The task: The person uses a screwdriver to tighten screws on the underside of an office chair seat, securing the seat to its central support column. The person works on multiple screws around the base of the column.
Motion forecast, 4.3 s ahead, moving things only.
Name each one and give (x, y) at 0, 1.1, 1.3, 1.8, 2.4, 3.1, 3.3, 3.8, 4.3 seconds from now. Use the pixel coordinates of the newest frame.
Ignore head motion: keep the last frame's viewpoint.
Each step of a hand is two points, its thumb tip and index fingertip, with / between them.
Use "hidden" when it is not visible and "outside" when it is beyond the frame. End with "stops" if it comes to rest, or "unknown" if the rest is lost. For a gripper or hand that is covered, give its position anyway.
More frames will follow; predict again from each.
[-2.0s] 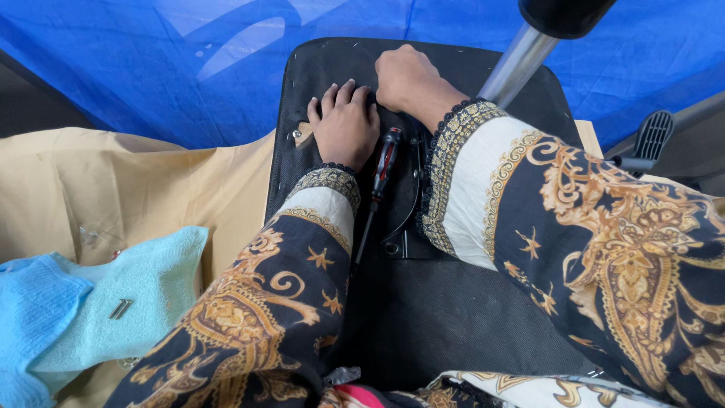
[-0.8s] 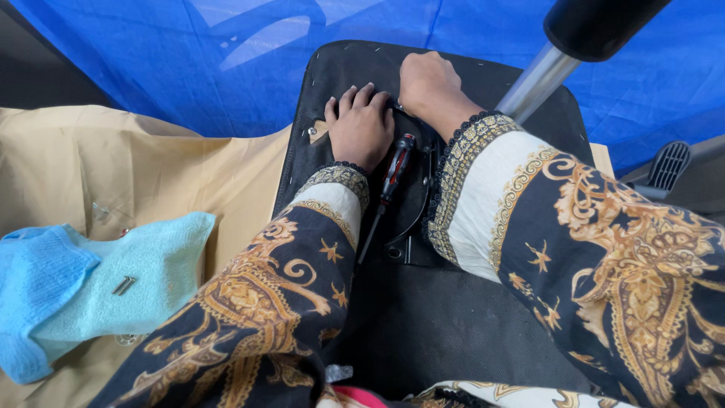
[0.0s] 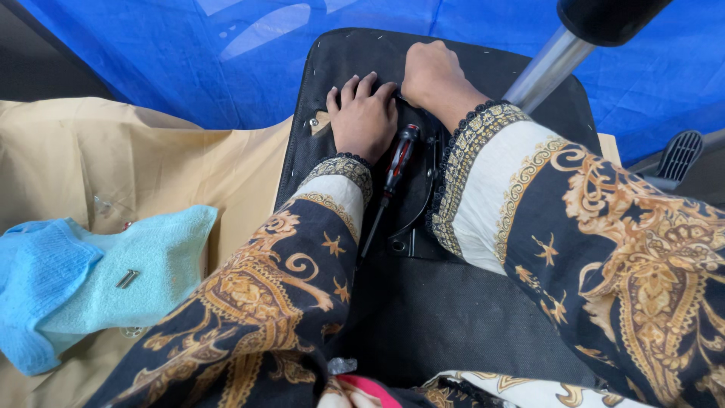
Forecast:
dark metal screw: hidden (398, 77) (406, 79) (411, 28) outside outside outside outside outside
left hand: (392, 103)/(391, 86) (368, 90)/(372, 77) (367, 90)/(366, 90) (358, 75)/(361, 100) (356, 74)/(357, 74) (339, 39)/(339, 48) (328, 22)/(336, 57) (340, 52)/(336, 73) (354, 82)/(350, 83)
right hand: (414, 93)/(418, 81) (390, 84)/(381, 78) (379, 96)/(378, 98) (366, 77)/(366, 91) (361, 76)/(358, 75) (350, 41)/(347, 38) (340, 24)/(340, 51) (349, 62)/(349, 57) (366, 84)/(368, 77)

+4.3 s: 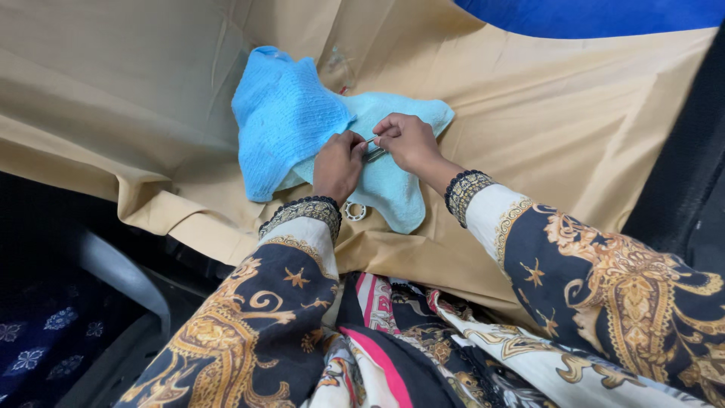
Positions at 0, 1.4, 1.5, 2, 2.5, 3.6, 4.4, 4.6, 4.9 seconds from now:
red and black screwdriver: (404, 213) (404, 213) (404, 213) (462, 169) (506, 84) (588, 126) (598, 124) stops
dark metal screw: (370, 142) (237, 257) stops
black office chair seat with column: (693, 181) (693, 181) (564, 197) (531, 200) (486, 205) (457, 183) stops
left hand: (364, 143)/(360, 143) (408, 155)/(406, 144) (418, 158)/(417, 147) (445, 172)/(437, 157) (493, 196)/(488, 187) (509, 202)/(505, 182) (519, 198)/(511, 189) stops
right hand: (376, 142)/(378, 134) (454, 146)/(455, 132) (462, 150)/(469, 125) (453, 137)/(480, 125) (490, 14)/(494, 23) (632, 50)/(606, 64) (653, 46)/(613, 64) (647, 50)/(610, 69) (638, 54)/(604, 69)

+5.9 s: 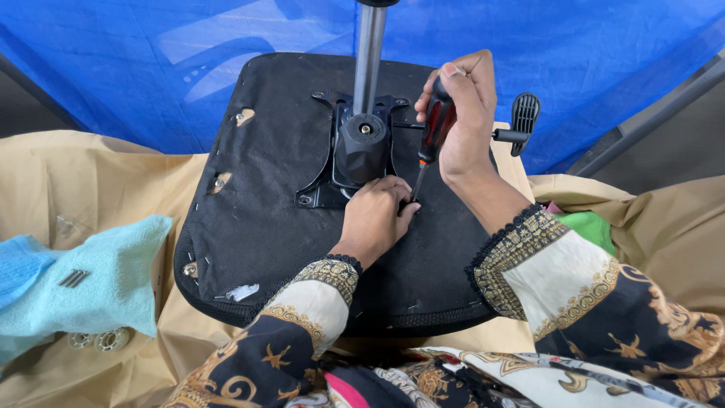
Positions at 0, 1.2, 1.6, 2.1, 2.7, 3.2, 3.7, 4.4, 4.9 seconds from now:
left hand: (415, 208)/(405, 203) (411, 206)/(404, 203) (410, 206)/(403, 203) (414, 211)/(407, 201) (413, 210)/(405, 200) (415, 209)/(407, 199) (414, 208)/(405, 194) (418, 205)/(407, 186) (418, 202)/(407, 192)
right hand: (454, 66)/(451, 78) (448, 77)/(428, 69) (435, 83)/(431, 74) (438, 90)/(410, 79) (442, 84)/(432, 81) (446, 79)/(438, 79) (444, 79)/(428, 72) (415, 78)/(423, 82) (442, 87)/(423, 81)

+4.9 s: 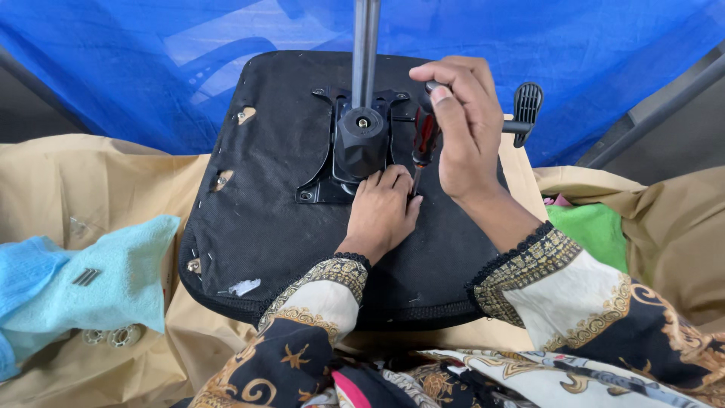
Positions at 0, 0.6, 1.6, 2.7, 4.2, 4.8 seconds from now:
right hand: (437, 88)/(419, 81) (432, 86)/(423, 74) (439, 85)/(430, 81) (437, 77)/(443, 80) (460, 96)/(435, 87) (460, 79)/(433, 81)

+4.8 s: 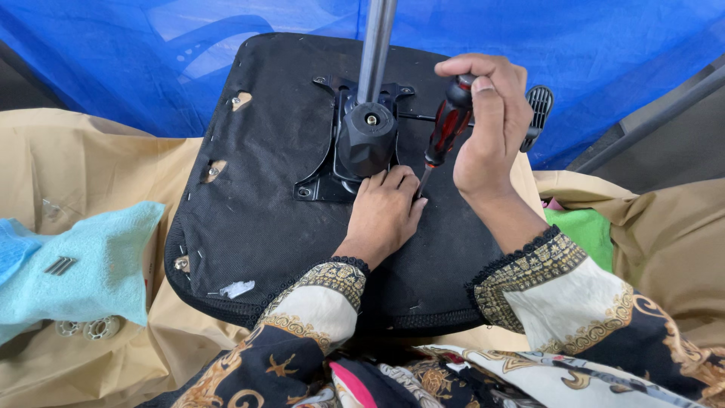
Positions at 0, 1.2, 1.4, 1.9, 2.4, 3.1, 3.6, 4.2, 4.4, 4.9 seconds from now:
right hand: (474, 75)/(444, 76) (455, 77)/(452, 60) (486, 71)/(468, 64) (479, 82)/(456, 72) (460, 94)/(439, 80) (456, 71)/(451, 64) (463, 81)/(452, 65) (492, 89)/(466, 63) (470, 80)/(453, 71) (479, 83)/(452, 72)

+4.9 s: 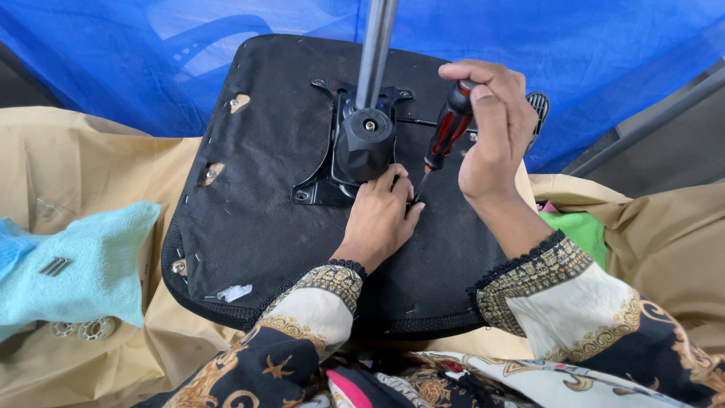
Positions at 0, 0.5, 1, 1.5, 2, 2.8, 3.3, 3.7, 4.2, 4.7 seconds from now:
right hand: (478, 89)/(450, 78) (475, 80)/(456, 74) (457, 79)/(446, 76) (456, 83)/(458, 79) (462, 79)/(449, 79) (465, 75)/(444, 72) (454, 76)/(445, 73) (446, 86)/(467, 79) (451, 87)/(449, 85) (459, 78)/(441, 77)

